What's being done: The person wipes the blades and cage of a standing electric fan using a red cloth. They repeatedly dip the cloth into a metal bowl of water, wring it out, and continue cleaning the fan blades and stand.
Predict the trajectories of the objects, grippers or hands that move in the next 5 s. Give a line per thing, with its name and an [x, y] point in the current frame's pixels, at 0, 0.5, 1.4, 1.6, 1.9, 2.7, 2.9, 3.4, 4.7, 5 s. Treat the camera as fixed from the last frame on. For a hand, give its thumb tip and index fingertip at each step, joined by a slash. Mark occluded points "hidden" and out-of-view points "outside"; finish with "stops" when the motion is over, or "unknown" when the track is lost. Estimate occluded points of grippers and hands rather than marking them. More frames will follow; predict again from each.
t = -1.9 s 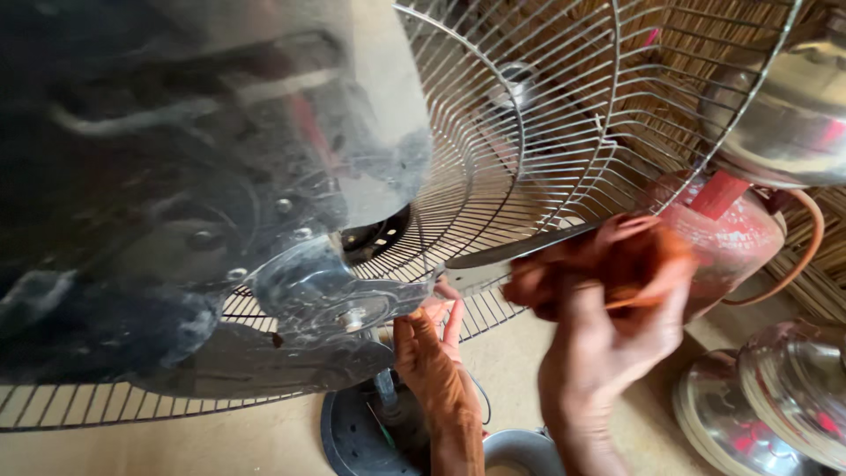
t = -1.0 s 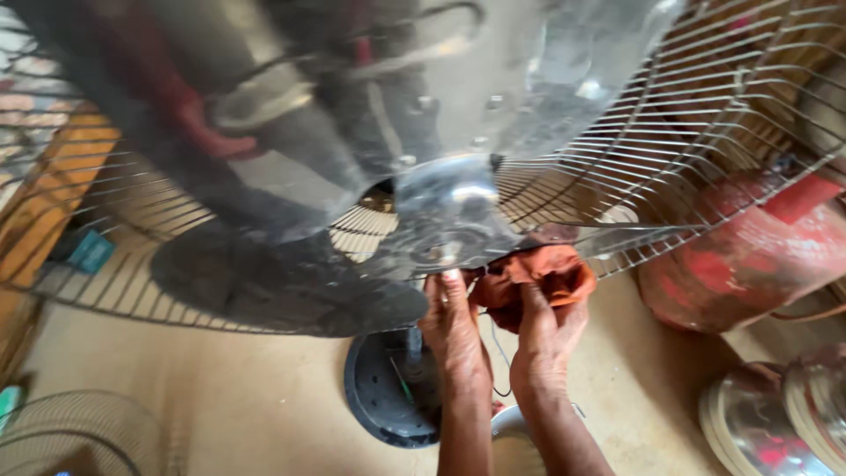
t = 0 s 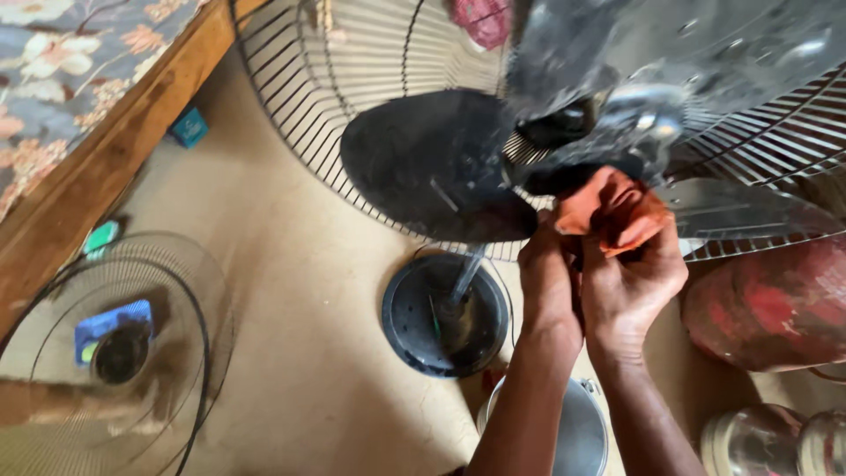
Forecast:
red cloth: [611, 212] [609, 215] [446, 240] [453, 227] [444, 208] [456, 225] [483, 217] [509, 254] [524, 259] [500, 262]
black metal fan blade assembly: [601, 148] [594, 151] [612, 160] [607, 165] [607, 163] [609, 165] [595, 165] [600, 170] stops
left hand: [545, 212]/[571, 208] [540, 212]/[554, 197] [426, 240]/[444, 221] [411, 241]/[434, 221] [461, 240]/[444, 219] [499, 226]/[461, 197] [471, 206]/[463, 200] [460, 246]/[474, 231] [474, 246]/[475, 236] [454, 247]/[479, 229]
right hand: [589, 215]/[610, 224] [591, 224]/[616, 221] [469, 250]/[473, 236] [464, 243]/[475, 232] [476, 227]/[468, 206] [510, 231]/[493, 195] [522, 238]/[505, 202] [529, 263]/[527, 227] [560, 279]/[552, 249] [531, 269]/[516, 244]

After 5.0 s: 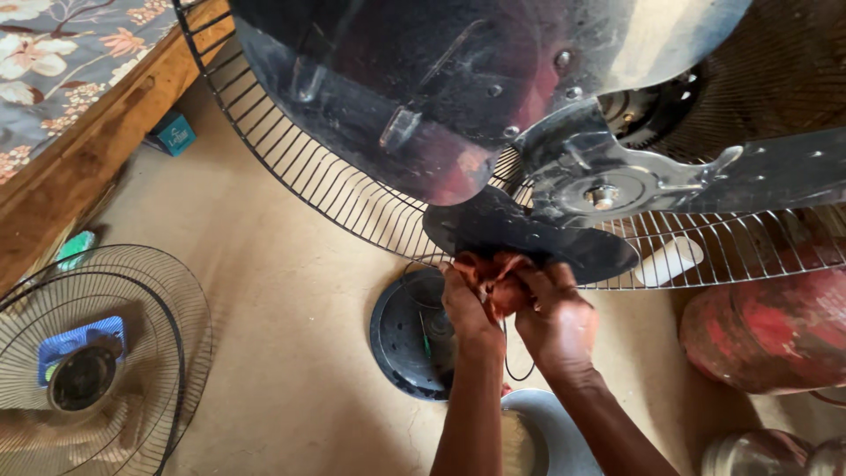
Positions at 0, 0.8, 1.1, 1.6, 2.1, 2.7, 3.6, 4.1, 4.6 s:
red cloth: [497, 283] [469, 273] [455, 228] [449, 270] [491, 240] [462, 222] [562, 263] [626, 259] [647, 236]
black metal fan blade assembly: [601, 192] [619, 195] [622, 195] [625, 207] [617, 192] [625, 192] [633, 203] [622, 192] [611, 195]
left hand: [449, 265]/[475, 246] [424, 278]/[465, 254] [429, 269]/[449, 260] [433, 282]/[466, 264] [408, 232]/[408, 207] [383, 229]/[455, 185] [502, 255]/[517, 239] [626, 294]/[619, 264] [535, 244]/[558, 207]
right hand: [530, 291]/[515, 264] [485, 272]/[489, 258] [512, 234]/[502, 205] [466, 289]/[474, 249] [529, 272]/[534, 226] [475, 247]/[469, 194] [587, 275]/[593, 243] [636, 278]/[624, 258] [645, 242]/[670, 215]

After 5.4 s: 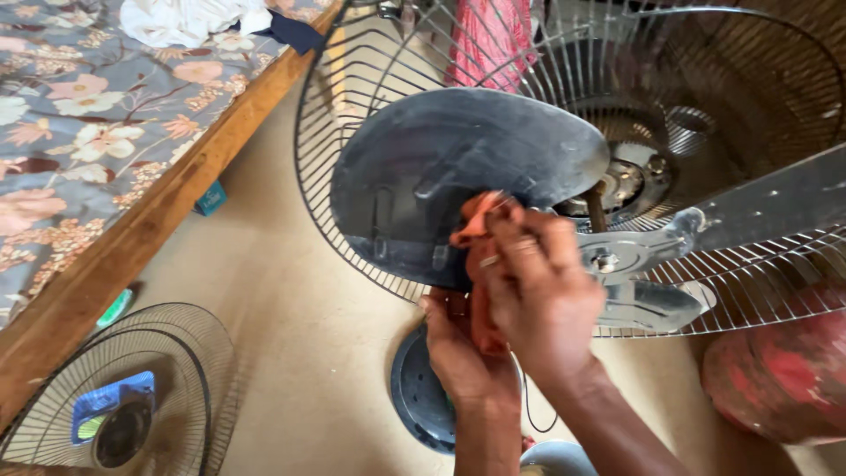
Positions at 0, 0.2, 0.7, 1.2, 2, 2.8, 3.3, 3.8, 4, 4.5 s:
red cloth: [481, 251] [441, 263] [485, 204] [414, 275] [419, 260] [365, 256] [327, 155] [363, 268] [415, 211] [414, 227]
left hand: [424, 299]/[454, 260] [414, 309]/[446, 266] [411, 285]/[422, 274] [423, 297]/[443, 264] [419, 294]/[430, 282] [413, 293]/[420, 277] [411, 281]/[413, 282] [419, 289]/[412, 280] [410, 286]/[414, 286] [414, 286]/[416, 287]
right hand: [493, 253]/[495, 216] [456, 287]/[451, 257] [491, 209]/[507, 165] [432, 300]/[418, 262] [450, 275]/[433, 234] [398, 294]/[374, 247] [356, 184]/[336, 133] [397, 277]/[373, 246] [448, 217]/[428, 184] [445, 242]/[422, 210]

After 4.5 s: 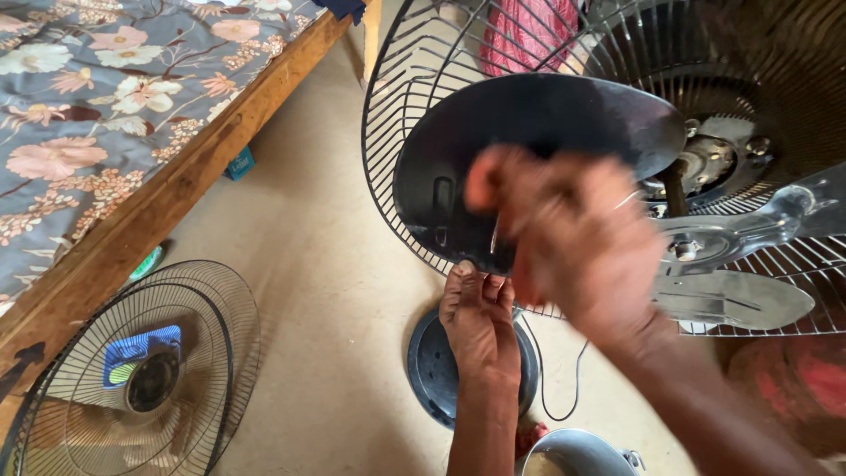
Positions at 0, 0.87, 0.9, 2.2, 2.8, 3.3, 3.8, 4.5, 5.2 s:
red cloth: [500, 198] [467, 256] [481, 257] [520, 282] [548, 318] [545, 293] [545, 295] [545, 298] [628, 290]
black metal fan blade assembly: [682, 245] [681, 244] [683, 246] [675, 245] [678, 248] [669, 252] [697, 263] [684, 252] [676, 251]
left hand: [470, 265]/[473, 266] [479, 278]/[479, 267] [479, 275]/[480, 269] [481, 282]/[492, 277] [502, 285]/[510, 276] [518, 286]/[518, 266] [461, 294]/[466, 270] [513, 317]/[521, 290] [560, 353]/[574, 306]
right hand: [530, 217]/[513, 181] [505, 307]/[473, 238] [523, 313]/[488, 237] [537, 322]/[517, 284] [577, 298]/[575, 280] [534, 283]/[541, 275] [510, 251]/[512, 243] [553, 283]/[555, 288] [595, 304]/[599, 302]

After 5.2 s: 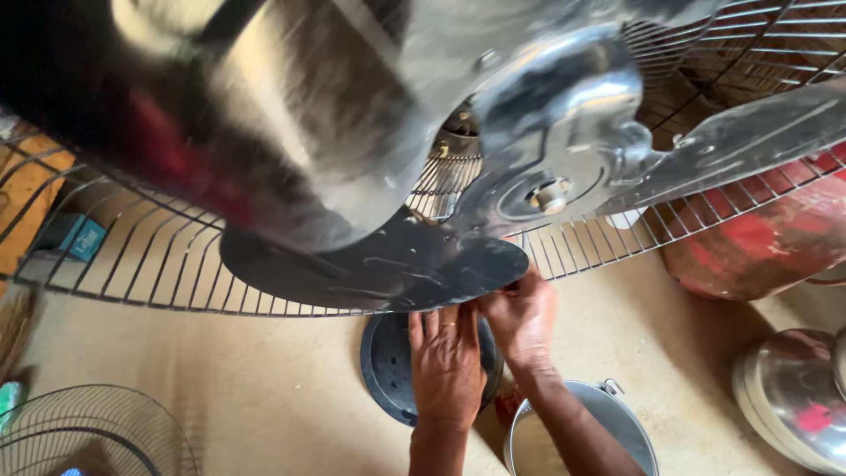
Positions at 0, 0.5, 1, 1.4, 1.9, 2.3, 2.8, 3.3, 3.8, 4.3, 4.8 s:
red cloth: [507, 258] [575, 223] [575, 242] [573, 244] [564, 237] [607, 216] [575, 227] [554, 229] [662, 183] [549, 236] [582, 211]
black metal fan blade assembly: [545, 190] [507, 210] [477, 205] [440, 218] [409, 211] [410, 218] [412, 219] [417, 218] [425, 190] [413, 132] [428, 133]
left hand: [469, 350]/[463, 294] [467, 344]/[462, 299] [516, 305]/[511, 250] [528, 297]/[519, 245] [514, 300]/[514, 250] [513, 303]/[510, 248] [514, 306]/[513, 251] [518, 306]/[515, 262] [518, 306]/[514, 253] [518, 292]/[520, 261] [514, 296]/[520, 248]
right hand: [485, 281]/[489, 277] [538, 217]/[551, 207] [602, 227]/[607, 227] [604, 248]/[607, 232] [591, 240]/[586, 227] [618, 215]/[620, 195] [612, 209]/[592, 214] [544, 254]/[539, 233] [665, 179]/[683, 166] [537, 271]/[539, 256] [592, 227]/[592, 212]

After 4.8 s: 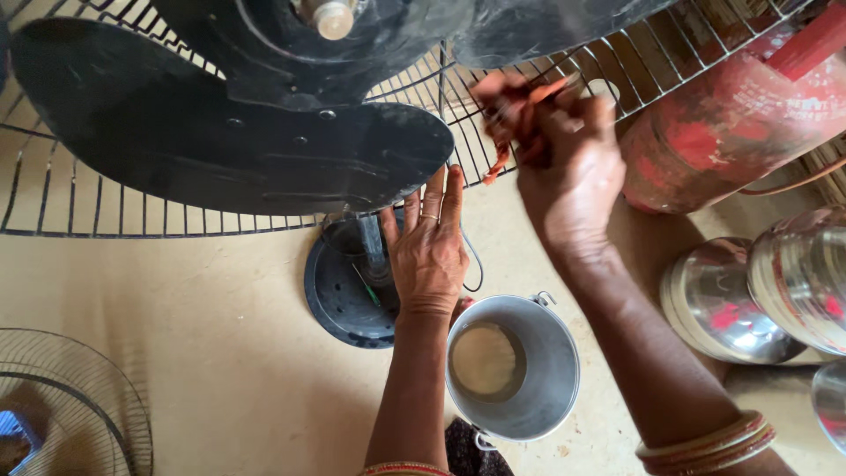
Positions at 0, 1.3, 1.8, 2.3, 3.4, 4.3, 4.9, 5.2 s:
red cloth: [518, 116] [586, 54] [554, 103] [641, 29] [490, 107] [471, 152] [528, 132] outside
black metal fan blade assembly: [330, 16] [381, 29] [370, 63] [359, 78] [312, 118] [368, 124] [314, 125] [303, 119]
left hand: [448, 221]/[451, 165] [457, 210]/[444, 159] [505, 168]/[514, 104] [567, 122]/[614, 43] [479, 151]/[462, 137] [422, 218]/[409, 196] [498, 174]/[482, 146] [639, 59]/outside
right hand: [529, 136]/[530, 117] [636, 26]/[638, 25] [556, 123]/[566, 108] [634, 55]/[655, 23] [505, 131]/[498, 105] [515, 150]/[503, 125] [544, 147]/[556, 105] outside

